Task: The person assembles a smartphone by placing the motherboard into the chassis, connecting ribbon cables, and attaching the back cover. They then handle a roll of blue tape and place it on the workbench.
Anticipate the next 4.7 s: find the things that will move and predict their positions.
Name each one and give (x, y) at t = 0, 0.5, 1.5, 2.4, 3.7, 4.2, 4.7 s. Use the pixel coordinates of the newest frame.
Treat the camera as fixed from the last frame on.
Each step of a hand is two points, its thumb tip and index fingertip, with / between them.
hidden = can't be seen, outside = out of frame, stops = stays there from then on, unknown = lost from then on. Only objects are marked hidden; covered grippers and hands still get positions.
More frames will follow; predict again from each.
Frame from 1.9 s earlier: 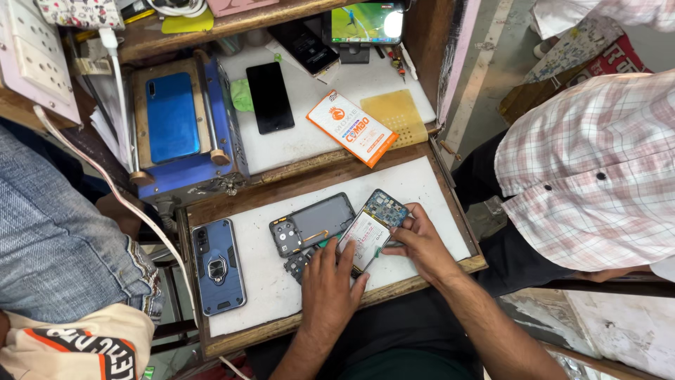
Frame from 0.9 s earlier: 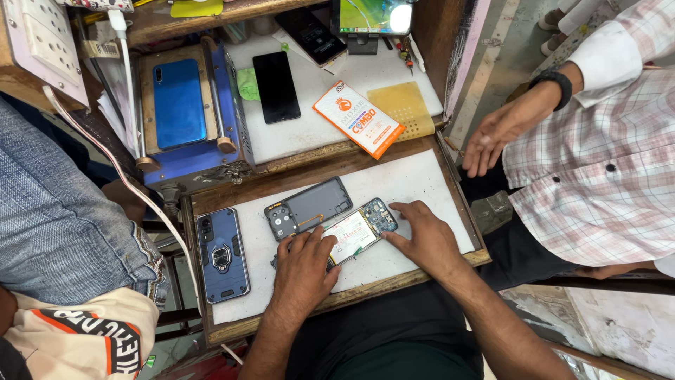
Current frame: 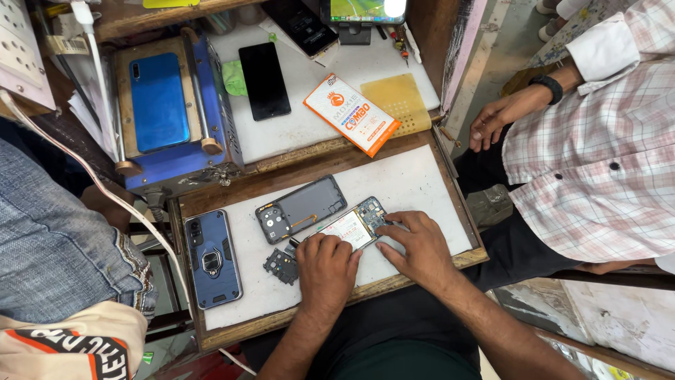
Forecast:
left hand: (360, 255)/(349, 250) (363, 252)/(349, 249) (342, 286)/(345, 266) (351, 273)/(358, 252) (370, 267)/(376, 242) (365, 267)/(368, 244) (369, 261)/(375, 241)

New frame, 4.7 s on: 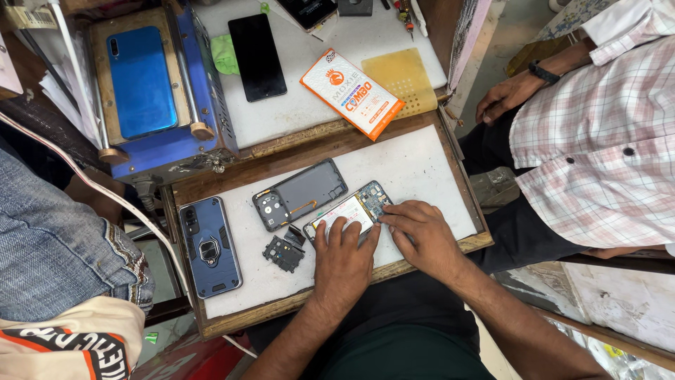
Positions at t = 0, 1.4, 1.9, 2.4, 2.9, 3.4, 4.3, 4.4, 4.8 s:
black motherboard cover plate: (284, 253) (284, 253) (284, 253) (284, 253) (284, 253) (284, 253) (288, 248) (332, 252) (363, 259)
left hand: (370, 247)/(377, 227) (367, 234)/(361, 230) (365, 233)/(368, 226) (376, 236)/(377, 228) (353, 237)/(349, 234) (337, 239)/(333, 229) (298, 253)/(287, 226) (325, 260)/(317, 231) (371, 283)/(358, 235)
right hand: (393, 232)/(382, 219) (381, 226)/(381, 217) (382, 224)/(380, 212) (391, 211)/(383, 202) (386, 215)/(388, 209) (383, 217)/(389, 215) (377, 224)/(375, 213) (357, 252)/(348, 224) (362, 252)/(348, 256)

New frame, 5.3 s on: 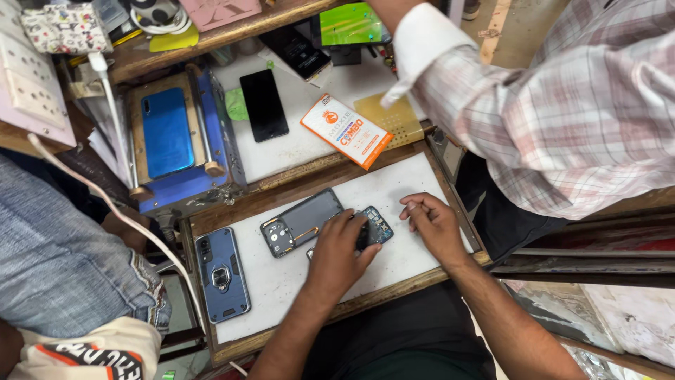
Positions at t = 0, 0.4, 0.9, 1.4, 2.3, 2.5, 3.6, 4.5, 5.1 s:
opened phone chassis with battery: (351, 240) (350, 242) (348, 242) (350, 242) (350, 245) (349, 246) (344, 246) (338, 249) (338, 249)
hollow phone mid-frame: (303, 222) (303, 222) (303, 222) (303, 222) (305, 221) (305, 222) (283, 208) (357, 275) (252, 266)
grey phone back cover: (304, 222) (304, 222) (304, 222) (304, 222) (304, 222) (304, 222) (304, 222) (322, 236) (312, 223)
left hand: (379, 249)/(363, 215) (382, 245)/(364, 208) (377, 246)/(363, 212) (372, 241)/(365, 220) (299, 250)/(283, 226) (303, 253)/(294, 230) (259, 234)/(276, 228) (350, 314)/(333, 284) (277, 311)/(261, 287)
right hand: (405, 205)/(395, 202) (391, 220)/(387, 210) (384, 230)/(382, 221) (381, 234)/(378, 223) (372, 249)/(372, 221) (377, 239)/(376, 218) (342, 255)/(331, 236) (363, 231)/(351, 218) (348, 223)/(346, 208)

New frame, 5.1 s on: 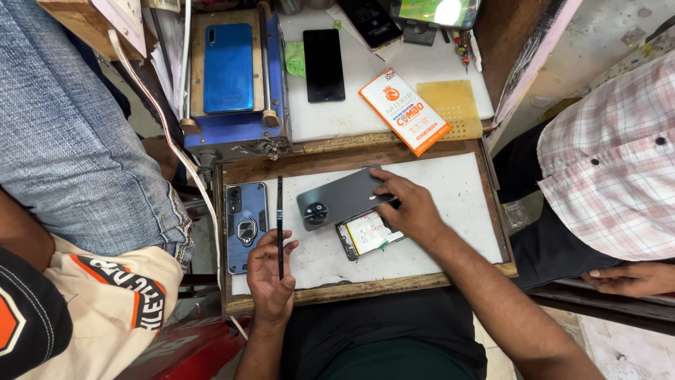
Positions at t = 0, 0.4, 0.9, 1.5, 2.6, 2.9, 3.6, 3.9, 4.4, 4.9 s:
opened phone chassis with battery: (374, 229) (374, 229) (374, 229) (374, 229) (376, 228) (374, 229) (380, 227) (380, 227) (382, 224) (312, 205)
black motherboard cover plate: (408, 209) (408, 209) (408, 209) (408, 209) (403, 212) (403, 212) (450, 196) stops
hollow phone mid-frame: (281, 227) (281, 224) (382, 269) (366, 254) (335, 199) (339, 199) (360, 211) (377, 214) (411, 176) (437, 155)
grey phone back cover: (343, 198) (324, 205) (337, 202) stops
left hand: (293, 277)/(279, 250) (291, 272)/(278, 243) (337, 264)/(353, 261) (371, 275)/(364, 236) (321, 228)/(322, 208) (327, 229)/(326, 210) (334, 233)/(340, 218) (338, 248)/(325, 212) (374, 254)/(369, 225) (280, 217)/(322, 204)
right hand: (376, 206)/(377, 191) (350, 222)/(350, 199) (409, 233)/(393, 228) (394, 253)/(379, 257) (383, 236)/(393, 202) (392, 221)/(398, 209) (416, 207)/(418, 179) (415, 192)/(410, 182) (445, 172)/(441, 167) (464, 167)/(464, 161)

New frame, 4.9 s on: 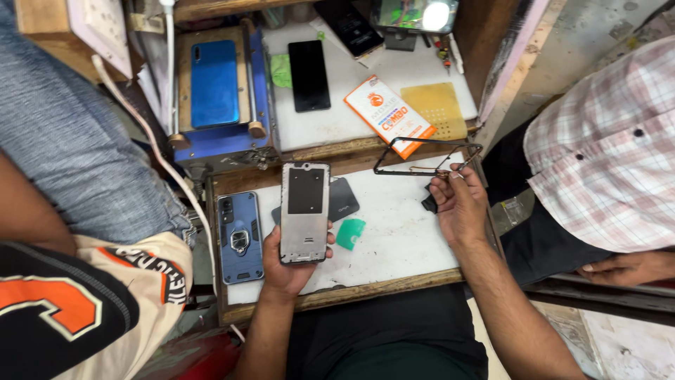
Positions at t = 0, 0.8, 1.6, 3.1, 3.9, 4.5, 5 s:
opened phone chassis with battery: (305, 212) (309, 214) (358, 242) (371, 245) stops
hollow phone mid-frame: (426, 156) (423, 163) (429, 160) (353, 210) (357, 216) stops
left hand: (274, 225)/(315, 210) (276, 224)/(319, 210) (348, 277)/(340, 241) (354, 224)/(359, 208) (365, 238)/(374, 226) (366, 237)/(376, 227) (367, 244)/(375, 227)
right hand: (452, 167)/(452, 161) (449, 169)/(447, 162) (453, 168)/(451, 160) (392, 211)/(386, 196) (394, 209)/(385, 200) stops

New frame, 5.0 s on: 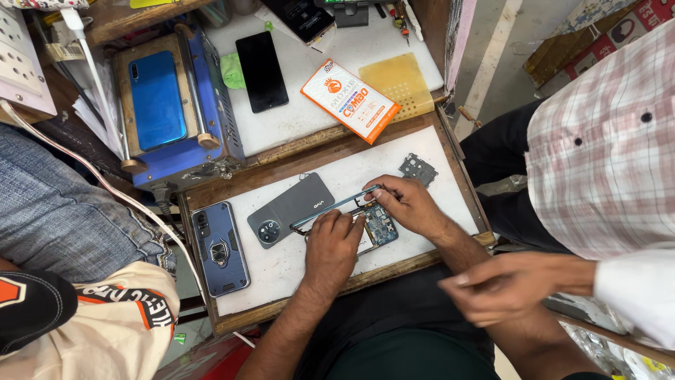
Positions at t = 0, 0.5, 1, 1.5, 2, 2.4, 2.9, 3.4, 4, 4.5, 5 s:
left hand: (354, 233)/(360, 216) (353, 238)/(360, 217) (360, 239)/(360, 217) (364, 242)/(361, 217) (357, 242)/(354, 219) (358, 243)/(360, 218) (362, 239)/(361, 216) (365, 239)/(362, 216) (363, 247)/(357, 220) (361, 244)/(358, 219) (373, 247)/(364, 221)

